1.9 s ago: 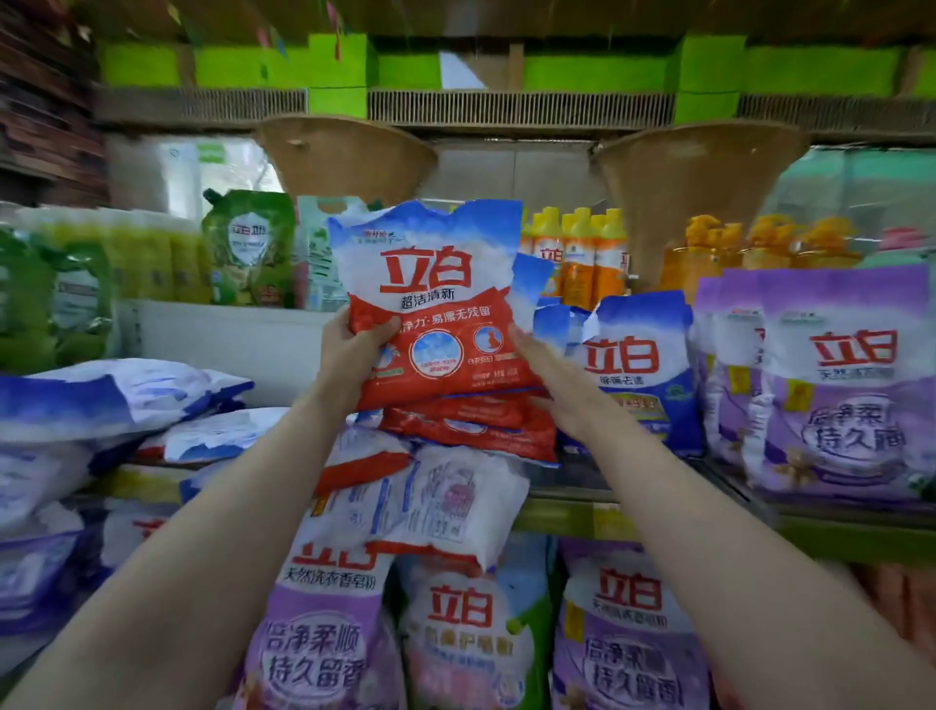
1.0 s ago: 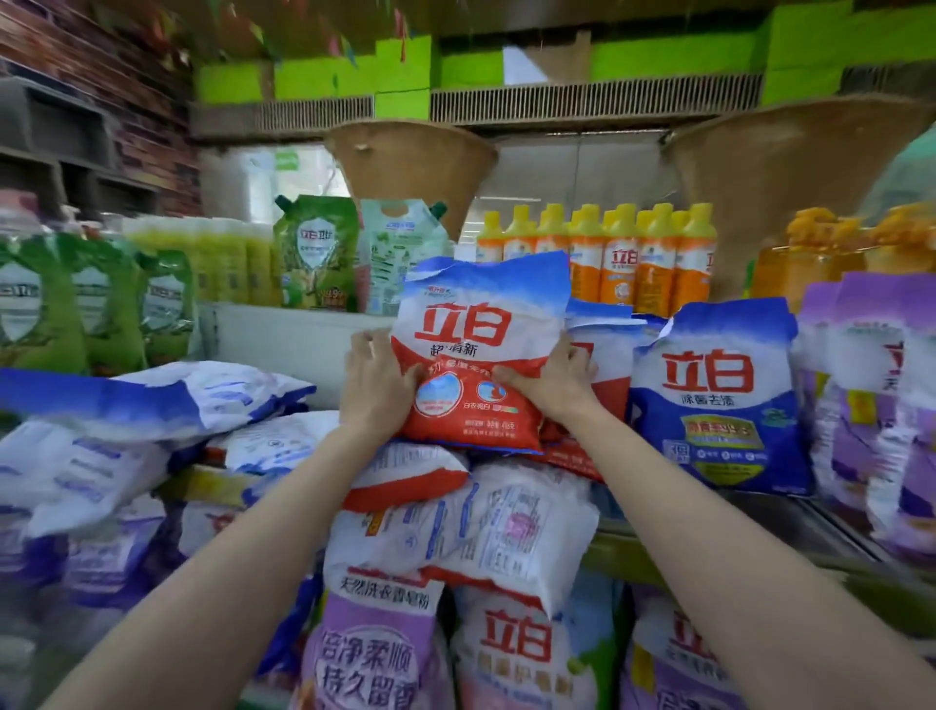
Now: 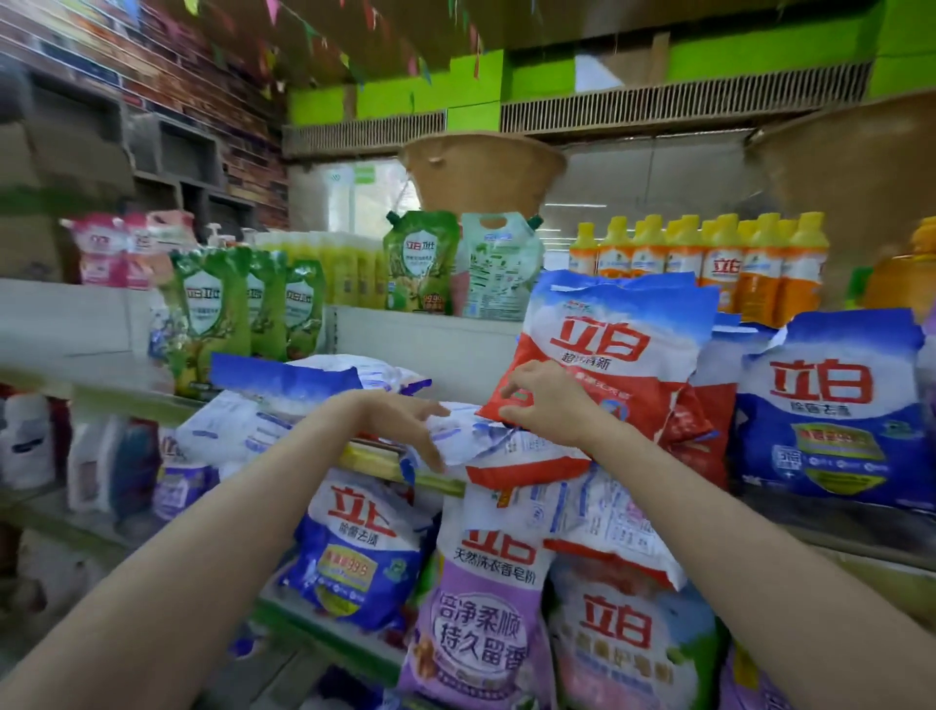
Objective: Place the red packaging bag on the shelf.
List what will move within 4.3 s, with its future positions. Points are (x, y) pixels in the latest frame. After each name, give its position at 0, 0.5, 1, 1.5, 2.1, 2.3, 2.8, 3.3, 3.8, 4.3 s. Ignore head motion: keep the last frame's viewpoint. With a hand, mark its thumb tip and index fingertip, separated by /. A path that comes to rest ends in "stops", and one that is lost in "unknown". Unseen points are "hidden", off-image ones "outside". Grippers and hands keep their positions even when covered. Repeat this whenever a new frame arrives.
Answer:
red, white and blue detergent bag: (603, 359) (601, 364) (619, 356) (637, 364) stops
red, white and blue detergent bag: (409, 425) (414, 412) (427, 376) (443, 334) (485, 332) (526, 355) (677, 337) (664, 325) (568, 335) (518, 308)
left hand: (443, 463)/(449, 410) (414, 375)/(420, 390) (388, 329)/(401, 335) (455, 212)/(442, 247) (402, 215)/(401, 241) (451, 252)/(452, 259) (636, 363)/(629, 357) (620, 351)/(601, 329) (518, 339)/(513, 336) (472, 307)/(460, 308)
right hand: (500, 404)/(502, 396) (477, 422)/(489, 386) (494, 401)/(495, 368) (493, 355)/(507, 344) (554, 324)/(546, 330) (616, 326)/(600, 351) (796, 328)/(776, 348) (764, 316)/(736, 324) (654, 321)/(651, 314) (570, 305)/(572, 305)

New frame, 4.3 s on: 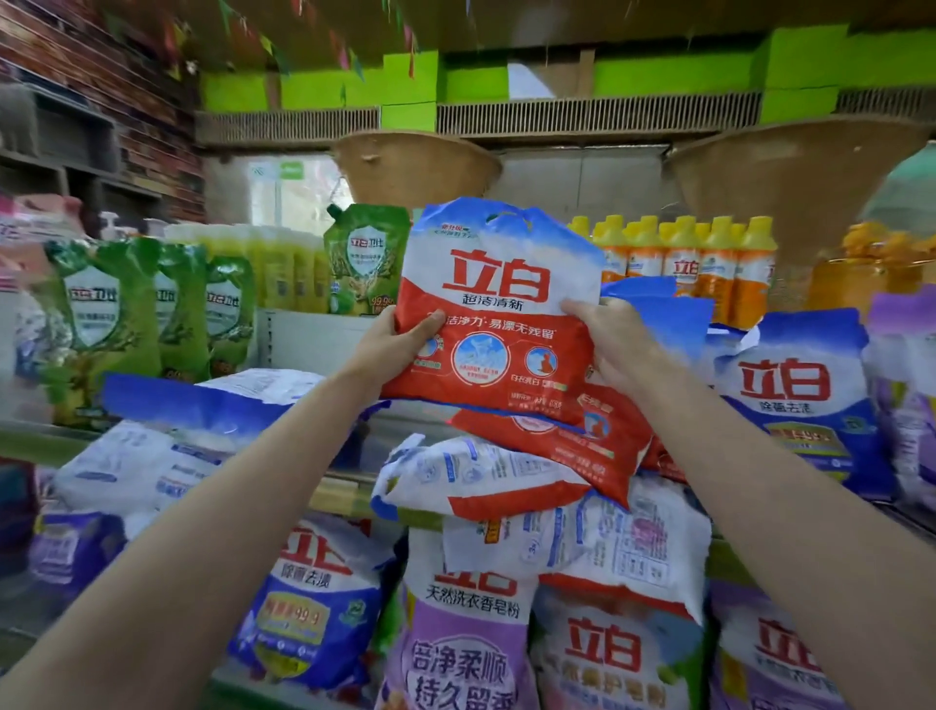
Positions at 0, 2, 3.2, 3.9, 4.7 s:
red, white and blue detergent bag: (600, 410) (600, 410) hidden (536, 295) (558, 417)
red, white and blue detergent bag: (494, 310) (430, 361) (438, 360) stops
red, white and blue detergent bag: (475, 477) (475, 477) hidden (570, 382) (644, 404)
left hand: (444, 309)/(427, 311) (418, 367)/(394, 350) unknown
right hand: (553, 306)/(552, 306) (461, 339)/(470, 335) unknown

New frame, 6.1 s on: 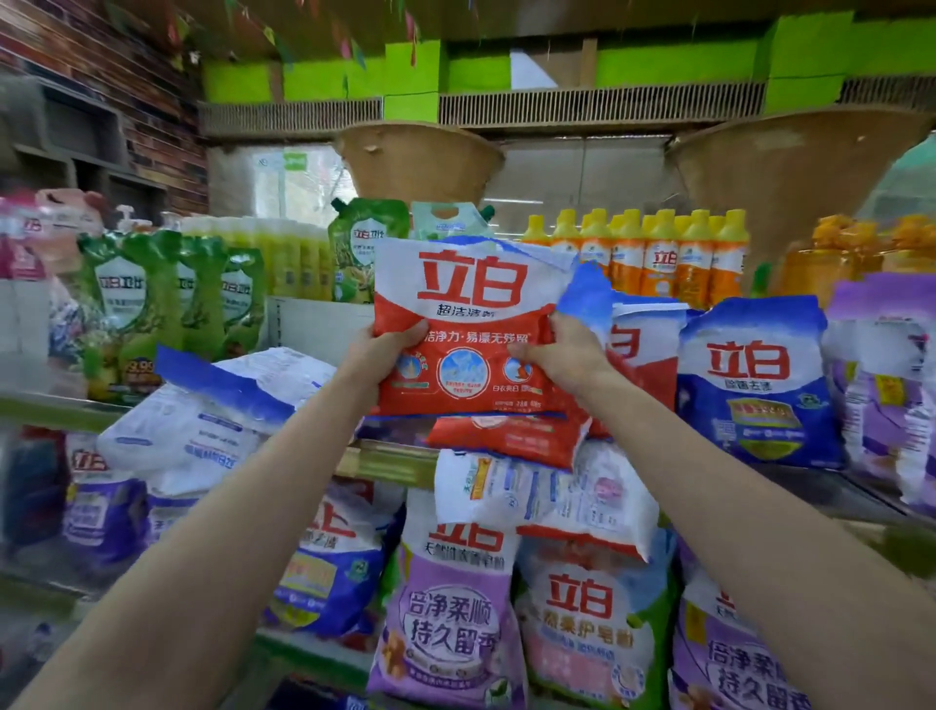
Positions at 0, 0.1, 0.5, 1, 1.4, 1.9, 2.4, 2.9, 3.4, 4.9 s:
red, white and blue detergent bag: (541, 425) (541, 425) (541, 425) (541, 425) (531, 387) (541, 380) (464, 359) (431, 355) (436, 367) (436, 367)
red, white and blue detergent bag: (468, 325) (448, 302) (406, 302) (420, 352) (410, 347) (410, 347) (410, 347) hidden hidden hidden
red, white and blue detergent bag: (548, 498) (548, 498) (548, 498) (548, 498) (548, 498) (548, 498) (548, 498) (548, 498) (530, 495) (756, 278)
red, white and blue detergent bag: hidden hidden hidden hidden hidden hidden (584, 364) (558, 377) (556, 379) (616, 387)
left hand: (434, 328)/(422, 330) (417, 307)/(406, 301) (385, 299)/(372, 292) (406, 351)/(380, 352) (488, 383)/(486, 371) (542, 446)/(494, 390) (476, 400)/(407, 362) (500, 419)/(471, 357) (542, 473)/(573, 398) (690, 439)/(646, 383)
right hand: (504, 348)/(516, 331) (484, 328)/(495, 313) (434, 325)/(444, 324) (463, 347)/(476, 341) (527, 358)/(507, 359) (569, 404)/(591, 434) (513, 388)/(511, 349) (529, 376)/(525, 357) (548, 515)/(556, 491) (831, 289)/(818, 310)

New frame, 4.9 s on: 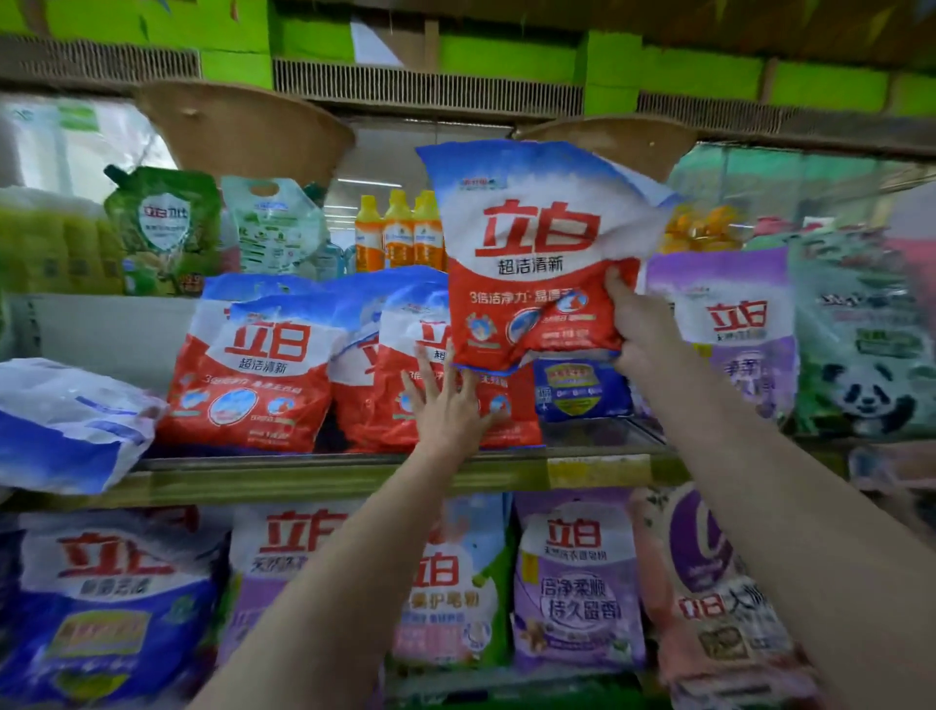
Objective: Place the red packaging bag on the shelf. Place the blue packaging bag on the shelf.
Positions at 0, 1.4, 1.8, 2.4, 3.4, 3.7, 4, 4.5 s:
red, white and blue detergent bag: (538, 256) (440, 326) (422, 287) (281, 356) (261, 365) (251, 373) stops
blue and white detergent bag: (66, 425) (66, 425) (66, 425) (66, 425) (66, 425) (66, 425) (26, 414) (76, 332)
left hand: (509, 407)/(472, 360) (375, 335)/(372, 348) (349, 284)/(351, 308) (226, 355)/(210, 370) (217, 393)/(218, 376) (85, 437)/(83, 448) outside outside
right hand: (597, 265)/(594, 284) (474, 351)/(490, 332) (463, 346)/(492, 302) (314, 409)/(358, 355) (297, 383)/(309, 347) (148, 476)/(158, 431) (86, 448)/(134, 410) (109, 302)/(140, 302)

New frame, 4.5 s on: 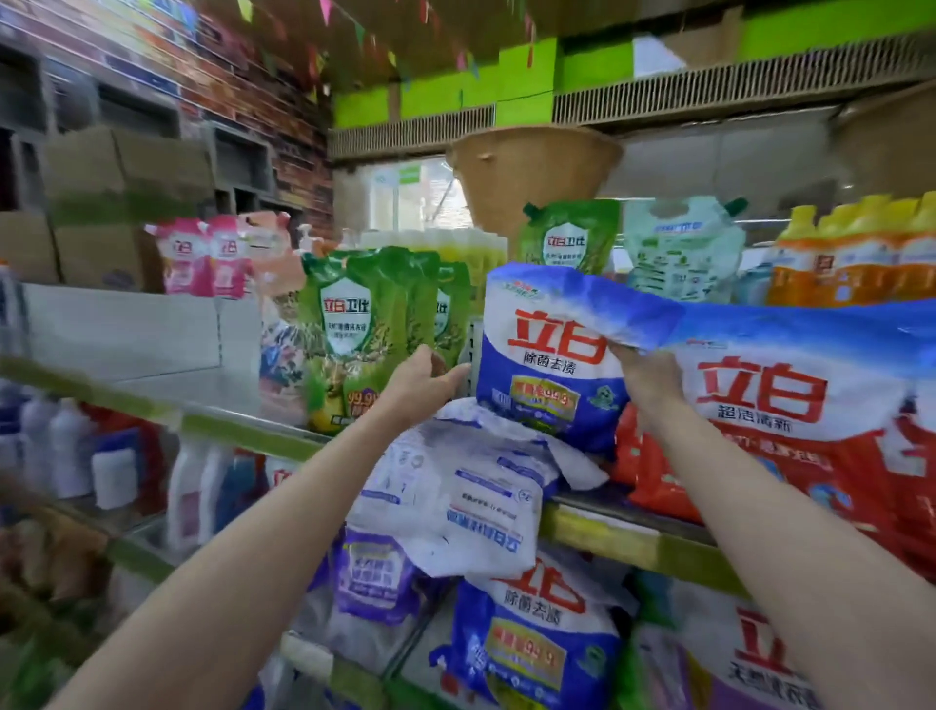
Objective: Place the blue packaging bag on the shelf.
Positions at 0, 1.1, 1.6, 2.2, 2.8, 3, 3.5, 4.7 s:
blue and white detergent bag: (559, 362) (872, 360) outside outside outside outside outside hidden
left hand: (471, 366)/(446, 368) (776, 394)/(755, 385) outside outside outside outside outside (486, 457)/(456, 427)
right hand: (601, 335)/(609, 334) (869, 359)/(902, 336) outside outside outside outside outside (609, 474)/(596, 440)

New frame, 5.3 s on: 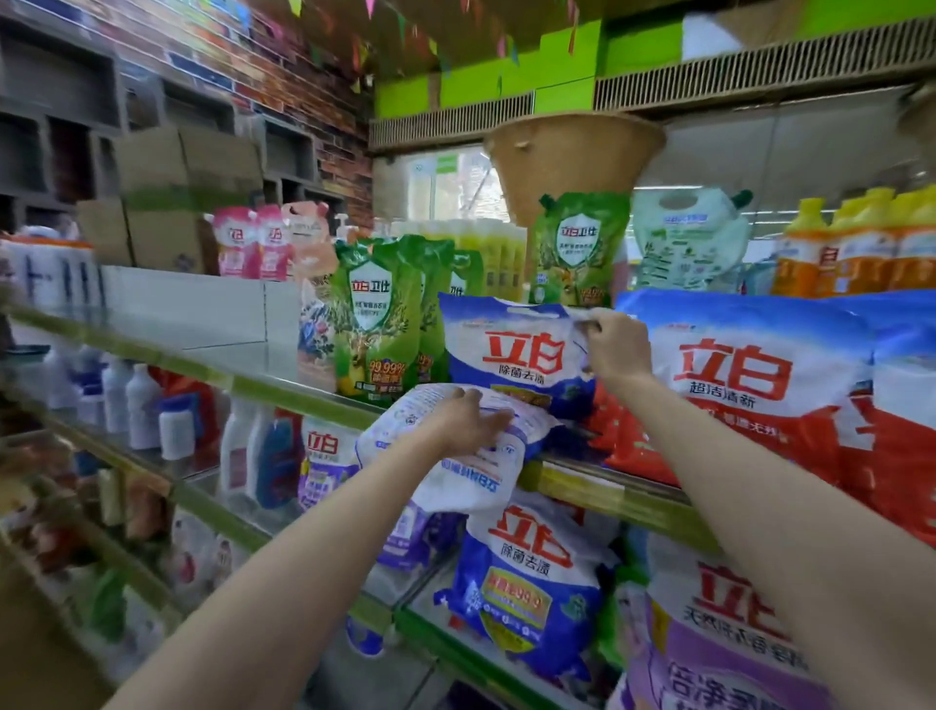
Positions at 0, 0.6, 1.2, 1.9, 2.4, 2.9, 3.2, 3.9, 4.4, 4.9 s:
blue and white detergent bag: (524, 359) (590, 279) (747, 317) outside outside outside outside hidden hidden hidden
blue and white detergent bag: (461, 447) (461, 447) (461, 447) (461, 447) (461, 447) (461, 447) (461, 447) (480, 448) (472, 389) (530, 365)
left hand: (502, 415)/(480, 397) (554, 349)/(535, 329) (673, 331)/(664, 356) outside outside outside outside (453, 426)/(450, 409) (399, 343)/(397, 360) (489, 324)/(472, 321)
right hand: (590, 318)/(577, 326) (694, 222)/(708, 245) (819, 325)/(807, 373) outside outside outside outside (566, 467)/(545, 420) (520, 386)/(510, 380) (598, 297)/(599, 318)

